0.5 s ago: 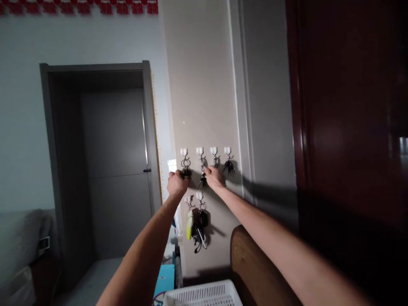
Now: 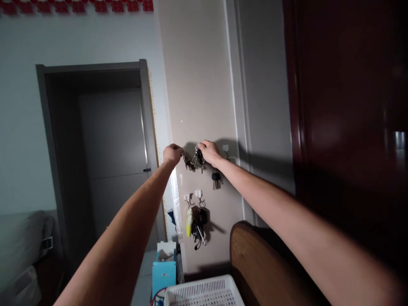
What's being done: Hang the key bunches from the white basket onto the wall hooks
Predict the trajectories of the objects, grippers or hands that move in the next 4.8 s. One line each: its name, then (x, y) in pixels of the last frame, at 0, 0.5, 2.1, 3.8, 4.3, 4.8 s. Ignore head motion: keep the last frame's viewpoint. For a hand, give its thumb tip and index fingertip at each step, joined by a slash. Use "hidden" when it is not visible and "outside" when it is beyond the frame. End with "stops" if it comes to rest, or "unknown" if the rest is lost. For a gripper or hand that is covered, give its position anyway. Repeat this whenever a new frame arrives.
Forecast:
key bunch with round olive tag: (188, 162) (190, 159) hidden outside stops
key bunch with black and silver keys: (199, 157) (205, 174) hidden outside stops
key bunch with dark blue-headed keys: (216, 178) (216, 178) (219, 149) (222, 171) (196, 304) (196, 304)
small dark key bunch: (228, 164) (228, 164) (228, 164) (214, 173) outside outside
key bunch with yellow-green charm: (191, 223) (191, 223) (191, 223) hidden (181, 219) (188, 199)
left hand: (183, 150)/(182, 150) (184, 144)/(184, 143) (241, 282)/(248, 275) unknown
right hand: (198, 144)/(197, 149) (203, 163)/(203, 168) (222, 141)/(219, 140) (218, 162)/(214, 162) (209, 286)/(203, 282) (202, 209)/(201, 209)

